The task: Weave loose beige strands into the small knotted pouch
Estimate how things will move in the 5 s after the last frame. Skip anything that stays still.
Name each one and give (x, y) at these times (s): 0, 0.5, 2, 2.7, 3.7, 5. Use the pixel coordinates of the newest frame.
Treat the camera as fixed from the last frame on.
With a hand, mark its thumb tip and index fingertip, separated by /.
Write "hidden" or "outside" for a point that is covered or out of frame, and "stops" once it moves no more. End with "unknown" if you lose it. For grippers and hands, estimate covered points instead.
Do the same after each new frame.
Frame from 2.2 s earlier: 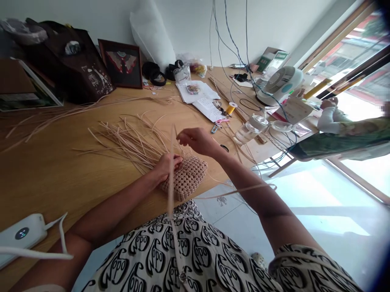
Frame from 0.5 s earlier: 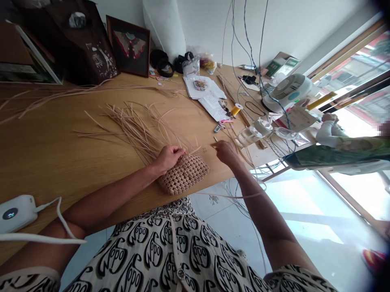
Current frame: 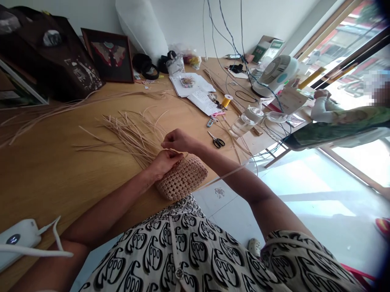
beige woven pouch with loose strands: (182, 178) (180, 177) (176, 170) (175, 167) (181, 164) (180, 165)
left hand: (187, 155)/(182, 161) (183, 152)/(180, 158) (175, 151)/(176, 154) (174, 150)/(172, 157) (176, 147)/(175, 152) (171, 145)/(174, 152)
right hand: (162, 145)/(166, 149) (170, 139)/(170, 147) (191, 144)/(187, 143) (188, 145)/(188, 138) (189, 136)/(186, 141) (192, 138)/(188, 139)

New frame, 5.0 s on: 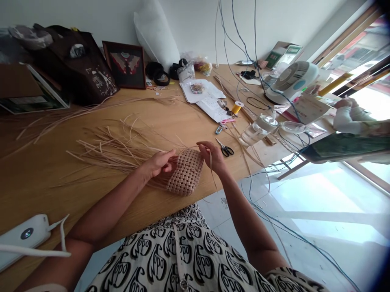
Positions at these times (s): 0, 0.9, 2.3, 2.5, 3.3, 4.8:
beige woven pouch with loose strands: (185, 172) (196, 166) (181, 175) (179, 175) (179, 179) (178, 175)
left hand: (176, 151)/(179, 158) (136, 124)/(136, 130) (182, 156)/(180, 158) (183, 157)/(181, 158) (185, 158)/(180, 160) (182, 154)/(179, 157)
right hand: (199, 145)/(195, 146) (207, 150)/(209, 142) (207, 157)/(202, 160) unknown

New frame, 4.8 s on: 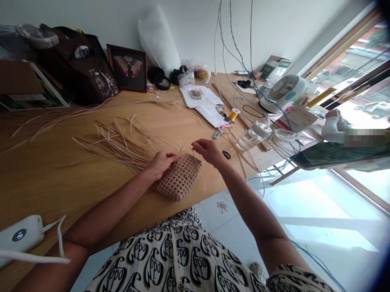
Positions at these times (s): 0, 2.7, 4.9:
beige woven pouch with loose strands: (179, 177) (168, 140) (171, 138)
left hand: (183, 157)/(179, 159) (163, 150)/(147, 126) (161, 147)/(152, 128)
right hand: (192, 146)/(191, 150) (188, 132)/(185, 131) (185, 141)/(185, 128)

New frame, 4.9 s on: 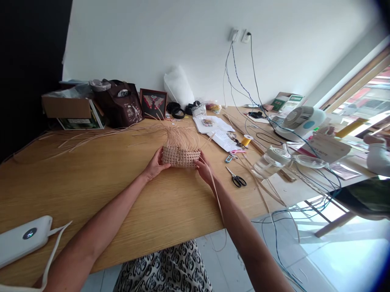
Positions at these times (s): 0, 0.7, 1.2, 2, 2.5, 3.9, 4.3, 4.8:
left hand: (171, 164)/(165, 146) (172, 165)/(166, 147) (174, 169)/(168, 151) (175, 171)/(168, 155) (174, 170)/(167, 156) stops
right hand: (195, 160)/(195, 148) (201, 155)/(205, 147) (189, 158)/(187, 158) (193, 146)/(192, 145) (189, 161)/(184, 160) (187, 148)/(187, 149) (183, 145)/(182, 140) (194, 160)/(193, 152)

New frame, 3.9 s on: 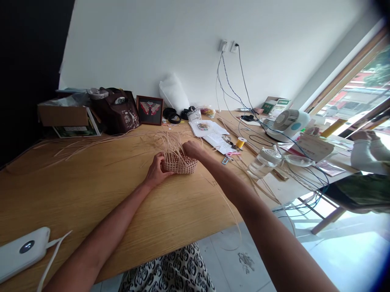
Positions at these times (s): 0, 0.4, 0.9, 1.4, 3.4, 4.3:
left hand: (172, 172)/(165, 161) (172, 173)/(166, 161) (173, 172)/(166, 160) (173, 170)/(162, 151) (166, 158)/(167, 150) (173, 167)/(159, 149)
right hand: (185, 152)/(185, 153) (181, 149)/(180, 144) (192, 164)/(191, 156) (190, 163)/(193, 162) (194, 152)/(188, 156) (180, 155)/(182, 153)

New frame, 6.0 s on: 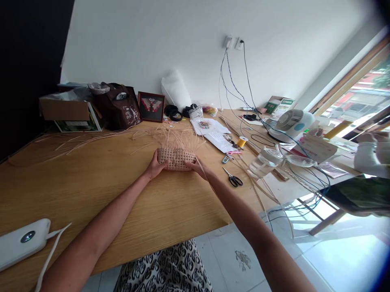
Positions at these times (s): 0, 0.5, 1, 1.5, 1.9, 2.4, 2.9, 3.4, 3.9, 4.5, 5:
left hand: (171, 161)/(161, 147) (172, 165)/(164, 148) (172, 165)/(170, 151) (173, 170)/(172, 152) (170, 165)/(171, 153) (170, 170)/(161, 149) (162, 159)/(164, 152) (167, 165)/(164, 150) (168, 168)/(163, 147) (166, 170)/(165, 156) (165, 170)/(165, 157)
right hand: (184, 161)/(183, 156) (190, 160)/(193, 154) (184, 168)/(186, 154) (180, 171)/(181, 154) (182, 168)/(182, 155) (185, 170)/(191, 156) (192, 166)/(193, 154) (195, 160)/(191, 156) (193, 161)/(191, 154) (198, 169)/(194, 168) (195, 163)/(191, 159)

